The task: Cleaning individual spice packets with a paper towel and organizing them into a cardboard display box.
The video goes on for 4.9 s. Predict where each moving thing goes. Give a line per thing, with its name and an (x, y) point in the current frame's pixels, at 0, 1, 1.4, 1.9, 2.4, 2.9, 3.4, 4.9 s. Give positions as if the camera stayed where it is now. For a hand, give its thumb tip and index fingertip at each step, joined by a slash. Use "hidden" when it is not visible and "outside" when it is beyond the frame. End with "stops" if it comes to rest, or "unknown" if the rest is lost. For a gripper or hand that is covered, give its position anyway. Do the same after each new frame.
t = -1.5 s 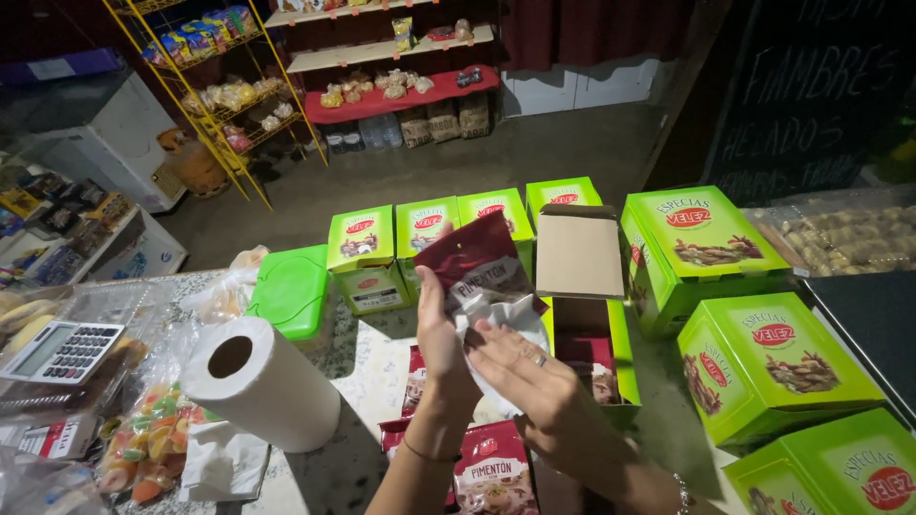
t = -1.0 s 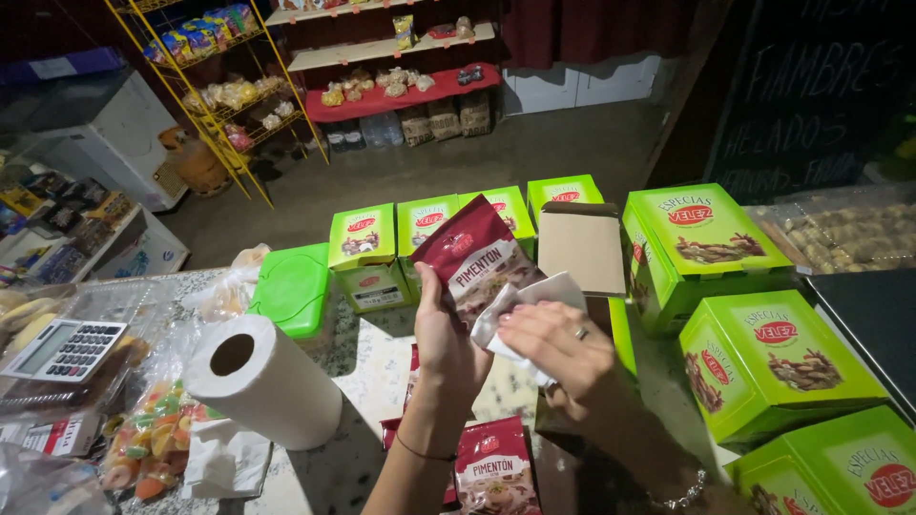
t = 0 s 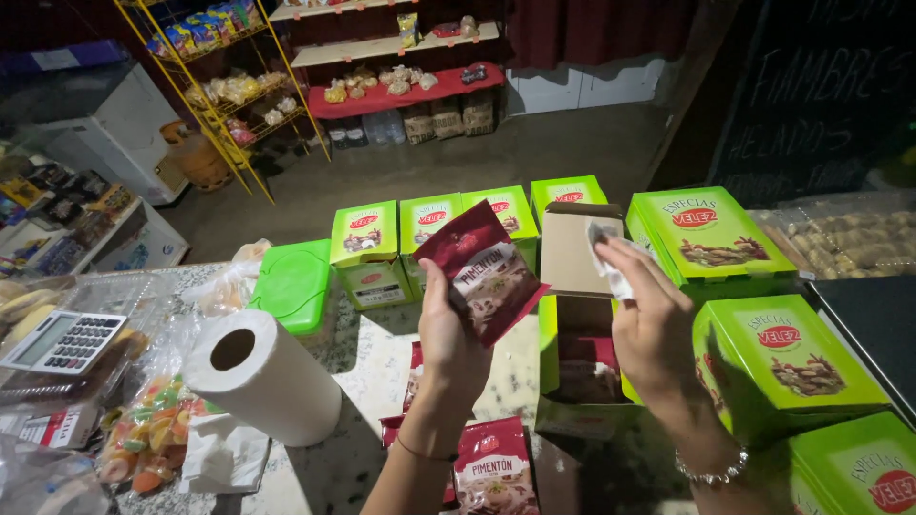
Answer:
white paper towel sheet: (607, 257) (597, 310) (597, 295) (603, 259) (580, 258) (520, 277) (531, 279) (535, 275)
red pimentón spice packet: (482, 272) (523, 287) (522, 288) (529, 286) (530, 291) (531, 283) (535, 292) (496, 280)
left hand: (422, 256)/(468, 243) (512, 272)/(476, 221) (494, 254)/(520, 271) (487, 264)/(518, 266) (486, 260)/(525, 257) (468, 261)/(535, 258) (489, 267)/(541, 259) (470, 263)/(489, 230)
right hand: (640, 279)/(600, 246) (525, 304)/(540, 285) (551, 311)/(577, 281) (614, 272)/(609, 229) (588, 277)/(591, 236) (534, 328)/(494, 279) (532, 315)/(502, 277) (533, 313)/(518, 268)

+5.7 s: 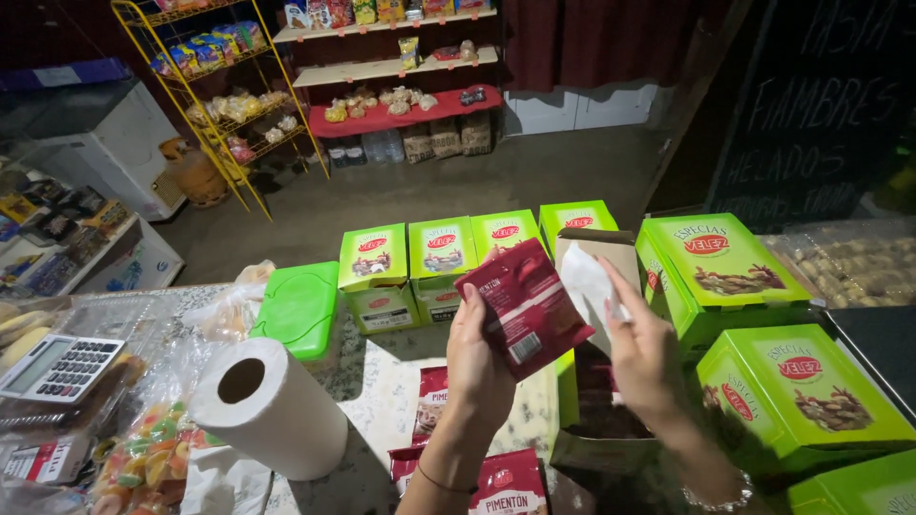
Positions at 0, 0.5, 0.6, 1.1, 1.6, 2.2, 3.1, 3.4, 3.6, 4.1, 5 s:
white paper towel sheet: (590, 290) (622, 304) (612, 292) (562, 303) (554, 304) (548, 333) (588, 310) (587, 296) (589, 316) (687, 300) (623, 356)
red pimentón spice packet: (525, 308) (545, 306) (537, 304) (515, 303) (505, 299) (486, 287) (496, 296) (517, 300) (568, 311) (617, 329) (603, 389)
left hand: (472, 290)/(501, 271) (538, 299)/(562, 300) (523, 291)/(547, 283) (497, 286)/(542, 291) (489, 286)/(535, 277) (454, 285)/(504, 276) (452, 280)/(500, 279) (482, 290)/(527, 271) (535, 330)/(552, 267) (576, 330)/(577, 306) (480, 297)/(488, 276)
right hand: (614, 312)/(602, 266) (601, 307)/(606, 283) (617, 299)/(615, 279) (579, 335)/(557, 299) (585, 366)/(537, 302) (543, 375)/(528, 344) (583, 331)/(557, 315) (607, 328)/(588, 288) (569, 350)/(566, 288) (650, 301)/(665, 283) (605, 355)/(612, 337)

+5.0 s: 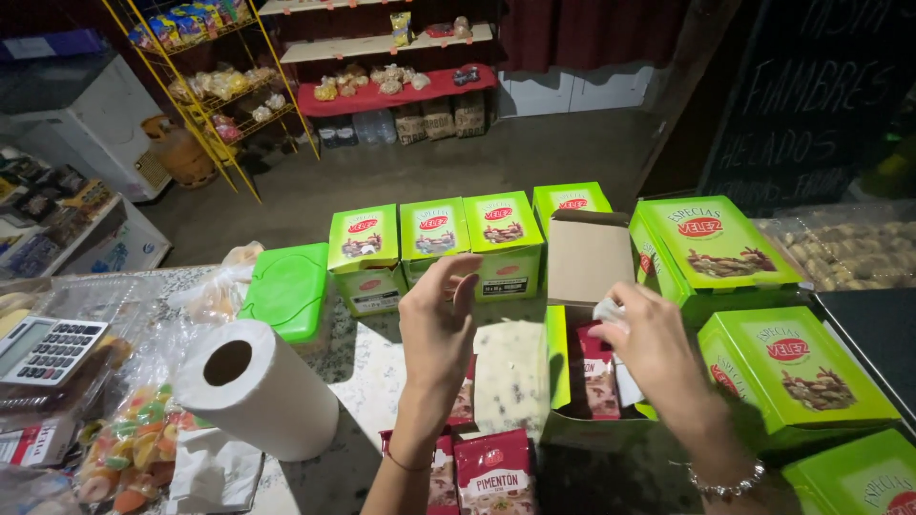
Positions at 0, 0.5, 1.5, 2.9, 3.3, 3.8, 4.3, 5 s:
white paper towel sheet: (615, 336) (628, 303) (597, 297) (541, 299) (544, 299) (581, 292) (538, 313) (535, 321)
red pimentón spice packet: (461, 391) (449, 386) (479, 330) (544, 317) (544, 321) (547, 320) (535, 301) (517, 289)
left hand: (474, 277)/(482, 256) (429, 345)/(432, 355) (463, 330)/(464, 327) (490, 269)/(552, 278) (495, 274)/(545, 272) (499, 268)/(540, 276) (482, 272)/(524, 253) (467, 268)/(507, 258)
right hand: (598, 336)/(605, 318) (620, 307)/(635, 266) (637, 300)/(608, 271) (562, 364)/(512, 302) (566, 355)/(512, 299) (618, 324)/(577, 278) (555, 370)/(501, 310) (556, 375)/(491, 323)

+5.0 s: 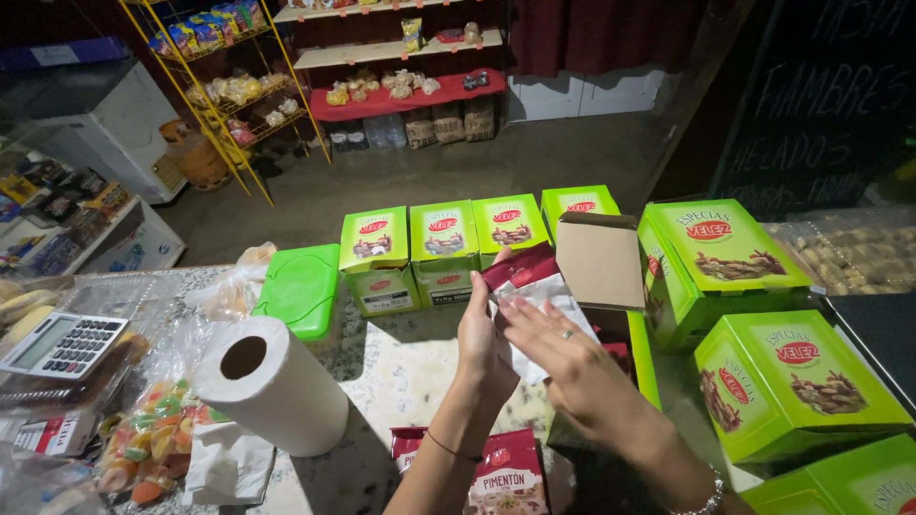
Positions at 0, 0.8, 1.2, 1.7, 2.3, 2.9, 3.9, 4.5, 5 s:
white paper towel sheet: (544, 322) (590, 293) (602, 272) (541, 313) (552, 324) (582, 303) (607, 321) (614, 286) (543, 333)
red pimentón spice packet: (527, 290) (524, 299) (536, 294) (509, 280) (504, 281) (510, 292) (556, 277) (509, 285) (503, 280)
left hand: (477, 270)/(517, 260) (447, 261)/(505, 263) (502, 272)/(529, 277) (488, 271)/(540, 283) (467, 265)/(520, 264) (471, 270)/(524, 270) (546, 281)/(527, 253) (491, 263)/(510, 274) (486, 270)/(519, 277)
right hand: (564, 376)/(501, 324) (569, 324)/(571, 294) (606, 290)/(607, 272) (577, 377)/(515, 309) (542, 358)/(526, 343) (584, 319)/(563, 314) (589, 313)/(590, 279) (591, 290)/(608, 287) (529, 372)/(524, 349)

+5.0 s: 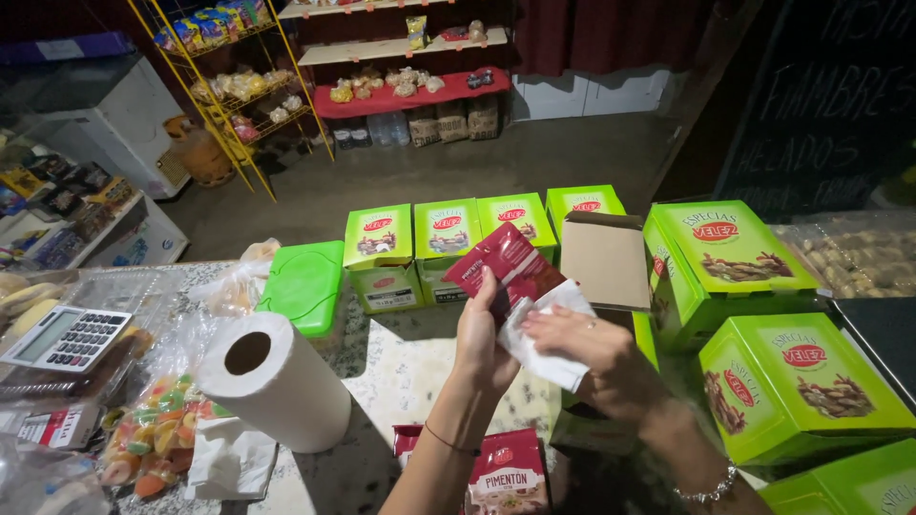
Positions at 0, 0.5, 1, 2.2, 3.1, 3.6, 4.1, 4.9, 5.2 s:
white paper towel sheet: (548, 332) (553, 330) (624, 280) (584, 280) (576, 282) (652, 300) (667, 296) (646, 382) (649, 392)
red pimentón spice packet: (508, 278) (515, 281) (528, 291) (546, 290) (564, 295) (593, 282) (599, 295) (612, 370) (609, 373)
left hand: (491, 267)/(524, 275) (490, 274)/(519, 278) (493, 263)/(529, 273) (487, 275)/(568, 258) (509, 281)/(577, 253) (573, 297)/(561, 260) (582, 310)/(569, 270) (577, 349)/(579, 328) (576, 354)/(577, 337)
right hand: (534, 370)/(528, 347) (534, 371)/(536, 353) (632, 295)/(615, 283) (547, 361)/(568, 260) (545, 355)/(579, 265) (601, 278)/(608, 284) (621, 275)/(642, 261) (602, 338)/(614, 339) (615, 353)/(616, 330)

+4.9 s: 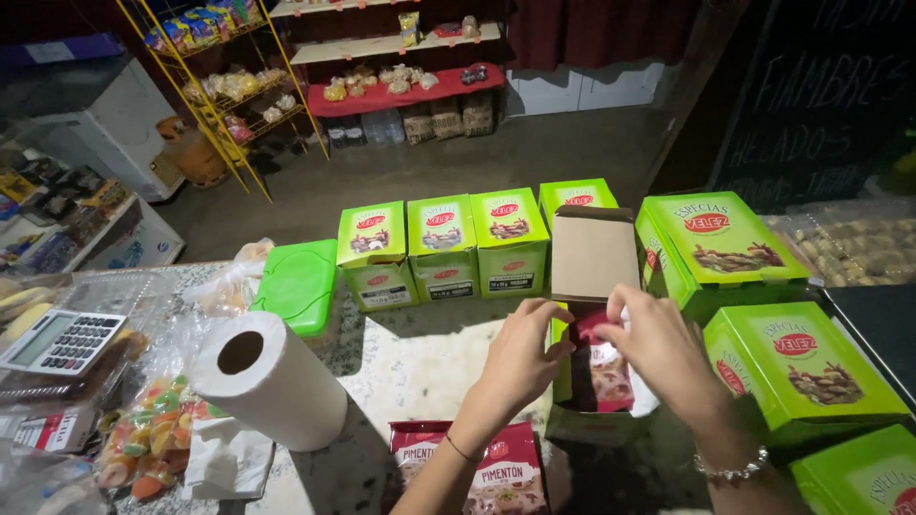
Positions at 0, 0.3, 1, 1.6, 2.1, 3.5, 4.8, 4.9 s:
white paper towel sheet: (640, 375) (643, 385) (616, 351) (609, 343) (575, 290) (570, 269) (528, 319) (531, 319)
red pimentón spice packet: (604, 363) (602, 367) (603, 385) (603, 385) (603, 385) (603, 385) (603, 385) hidden
red pimentón spice packet: (417, 456) (417, 456) (417, 456) (428, 438) (550, 297) (550, 317) (497, 261) (496, 264)
left hand: (571, 343)/(573, 322) (570, 348)/(571, 332) (508, 365)/(483, 369) (425, 441)/(432, 424) (550, 286)/(554, 281) (514, 267)/(560, 265) (435, 260)/(494, 246) (435, 262)/(490, 246)
right hand: (596, 332)/(607, 333) (608, 346)/(610, 324) (602, 329)/(607, 290) (597, 327)/(601, 308) (577, 299)/(595, 299) (514, 363)/(534, 265) (555, 372)/(499, 334) (564, 370)/(508, 334)

